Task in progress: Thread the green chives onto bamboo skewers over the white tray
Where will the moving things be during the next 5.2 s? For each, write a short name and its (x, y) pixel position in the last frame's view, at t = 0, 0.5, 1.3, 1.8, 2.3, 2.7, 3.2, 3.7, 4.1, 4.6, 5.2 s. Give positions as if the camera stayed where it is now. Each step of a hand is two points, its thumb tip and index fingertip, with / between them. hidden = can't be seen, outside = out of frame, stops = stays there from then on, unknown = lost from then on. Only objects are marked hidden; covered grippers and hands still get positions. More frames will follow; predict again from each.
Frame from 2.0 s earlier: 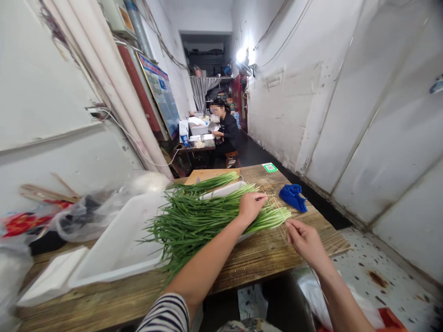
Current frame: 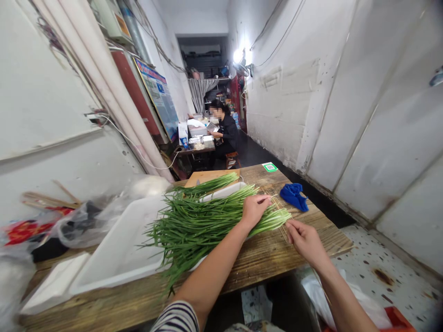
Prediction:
bamboo skewer: (282, 218) (282, 217) (283, 224) (283, 224) (289, 220) (292, 224) (287, 220) (286, 215) stops
single chive stalk: hidden hidden hidden hidden hidden hidden (263, 200) (273, 196) (273, 195) (274, 194) (276, 201)
left hand: (269, 199)/(272, 197) (270, 199)/(272, 197) (259, 197)/(265, 193) (265, 206)/(267, 212) (258, 235)/(259, 236) (258, 208)/(257, 213) (263, 206)/(265, 209) (273, 198)/(276, 196) (273, 197)/(277, 195) (273, 197)/(277, 195) (275, 203)/(282, 203)
right hand: (286, 223)/(291, 239) (286, 223)/(291, 240) (288, 229)/(289, 241) (287, 229)/(289, 242) (291, 234)/(291, 246) (292, 237)/(291, 249) (291, 228)/(293, 241) (289, 221)/(294, 239) stops

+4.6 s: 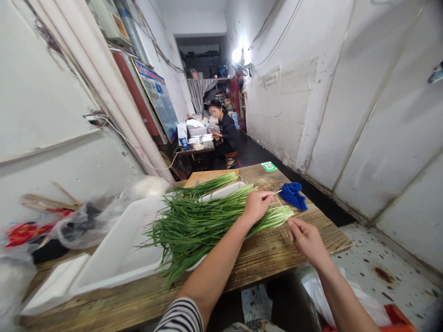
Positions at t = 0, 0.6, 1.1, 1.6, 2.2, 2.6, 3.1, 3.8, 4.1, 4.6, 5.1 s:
single chive stalk: hidden hidden hidden (258, 198) (269, 193) (270, 193) (270, 194) (272, 197) hidden hidden hidden
single chive stalk: hidden hidden hidden hidden hidden hidden hidden hidden hidden (266, 202) (276, 196)
left hand: (272, 196)/(275, 194) (274, 202)/(280, 202) (256, 208)/(257, 212) (254, 201)/(255, 209) (268, 196)/(271, 195) (270, 196)/(272, 193) (270, 197)/(272, 194) (271, 200)/(276, 200) (267, 202)/(273, 202) (270, 208)/(270, 210) (275, 200)/(277, 198)
right hand: (287, 221)/(292, 238) (287, 221)/(291, 238) (290, 232)/(292, 245) (290, 227)/(292, 240) (287, 220)/(292, 235) (288, 221)/(292, 236) (287, 221)/(292, 237) (287, 220)/(292, 236) (288, 224)/(293, 240) (290, 230)/(293, 244) (289, 225)/(295, 242)

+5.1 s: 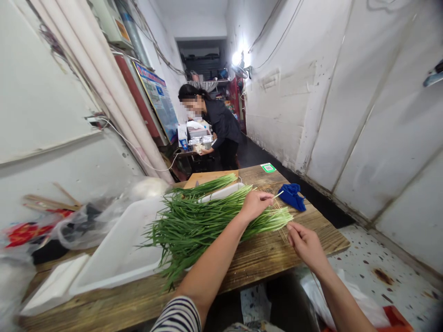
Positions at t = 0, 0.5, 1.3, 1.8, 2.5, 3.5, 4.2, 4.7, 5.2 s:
left hand: (273, 201)/(275, 198) (271, 202)/(273, 200) (271, 202)/(275, 198) (272, 210)/(279, 210) (262, 213)/(268, 213) (268, 198)/(270, 200) stops

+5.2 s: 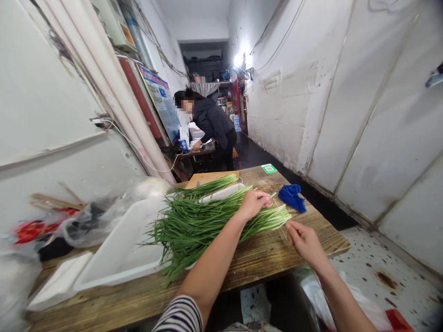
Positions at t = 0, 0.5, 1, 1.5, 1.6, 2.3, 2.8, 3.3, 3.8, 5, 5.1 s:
left hand: (269, 199)/(272, 198) (269, 199)/(273, 199) (266, 206)/(273, 207) (249, 210)/(254, 212) (246, 211)/(251, 213) (268, 202)/(273, 202) stops

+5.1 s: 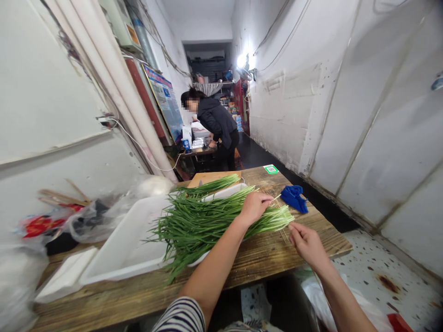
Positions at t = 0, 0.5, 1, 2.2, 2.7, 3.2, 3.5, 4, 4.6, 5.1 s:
single chive stalk: hidden hidden hidden (254, 203) (270, 198) (274, 197) (274, 198) (273, 198) (274, 199) hidden
left hand: (271, 202)/(276, 200) (271, 206)/(279, 206) (257, 212)/(259, 213) (253, 207)/(256, 210) (269, 200)/(273, 198) (272, 200)/(276, 199) (272, 200)/(275, 198) (272, 200)/(275, 198) (272, 202)/(276, 200) (277, 207)/(282, 206)
right hand: (288, 226)/(291, 240) (287, 225)/(289, 237) (290, 236)/(286, 239) (290, 232)/(289, 239) (288, 226)/(293, 240) (289, 226)/(291, 239) (289, 226)/(291, 239) (289, 226)/(292, 239) (288, 226)/(291, 239) (292, 225)/(294, 240)

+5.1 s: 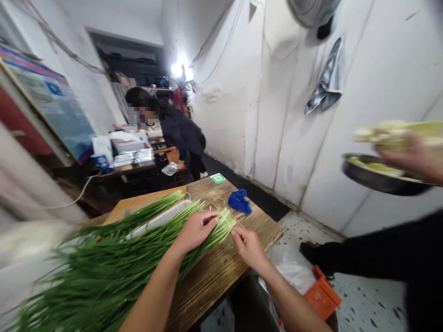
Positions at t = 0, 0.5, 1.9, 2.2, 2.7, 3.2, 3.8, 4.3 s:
bamboo skewer: (229, 226) (227, 229) (228, 240) (222, 240) (220, 244) (218, 266) (221, 261) (217, 271)
small bunch of green chives: (213, 237) (208, 242) (205, 250) (199, 250) (199, 252) (193, 269) (201, 265) (203, 270)
left hand: (218, 217)/(224, 215) (218, 220)/(211, 234) (220, 231)/(203, 240) (213, 232)/(207, 240) (199, 278)/(191, 221) (189, 290)/(176, 233) (208, 255)/(212, 259) (205, 269)/(211, 262)
right hand: (234, 231)/(236, 244) (231, 236)/(233, 248) (231, 250)/(226, 247) (226, 250)/(221, 250) (224, 256)/(218, 253) (223, 275)/(214, 273) (228, 273)/(217, 269) (224, 281)/(212, 277)

